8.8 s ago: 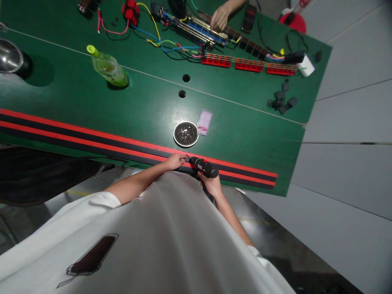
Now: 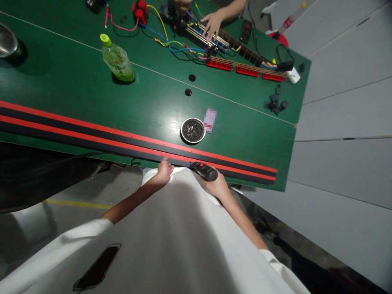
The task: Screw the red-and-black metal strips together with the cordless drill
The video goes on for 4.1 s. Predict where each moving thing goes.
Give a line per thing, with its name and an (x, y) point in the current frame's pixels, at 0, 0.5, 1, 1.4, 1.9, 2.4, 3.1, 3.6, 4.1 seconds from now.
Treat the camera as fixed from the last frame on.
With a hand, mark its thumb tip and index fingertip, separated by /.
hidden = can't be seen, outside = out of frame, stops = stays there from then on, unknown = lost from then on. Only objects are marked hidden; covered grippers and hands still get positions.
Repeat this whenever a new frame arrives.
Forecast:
left hand: (175, 156)/(176, 160) (187, 166)/(190, 160) stops
right hand: (202, 178)/(203, 169) (202, 179)/(203, 177) (203, 179)/(203, 178) (202, 180)/(203, 178) (203, 180)/(205, 168) (200, 178)/(208, 162) (200, 178)/(207, 169) (202, 179)/(204, 178) (201, 179)/(205, 165)

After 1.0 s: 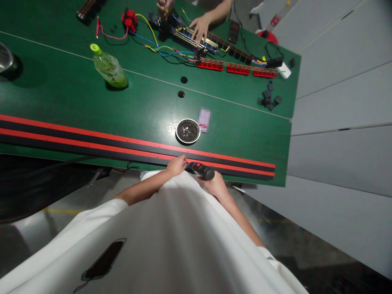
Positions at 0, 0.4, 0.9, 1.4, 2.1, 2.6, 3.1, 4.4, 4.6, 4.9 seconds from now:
right hand: (200, 179)/(200, 177) (199, 180)/(200, 177) (199, 179)/(201, 168) (196, 177)/(204, 161) (196, 178)/(203, 168) (198, 178)/(200, 177) (198, 178)/(201, 165) (199, 178)/(201, 168) stops

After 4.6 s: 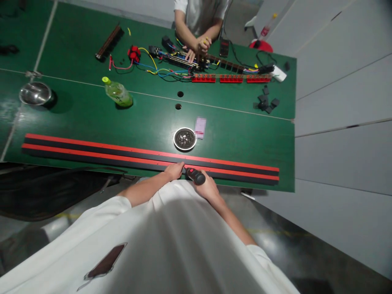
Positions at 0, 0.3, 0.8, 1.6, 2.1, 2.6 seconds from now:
black cordless drill: (195, 176) (195, 174) (193, 172) (203, 186) (208, 184) (211, 177)
right hand: (195, 183)/(196, 174) (196, 182)/(196, 174) (194, 177)/(196, 170) (195, 190)/(199, 187) (201, 188)/(203, 186) (209, 183)/(208, 179)

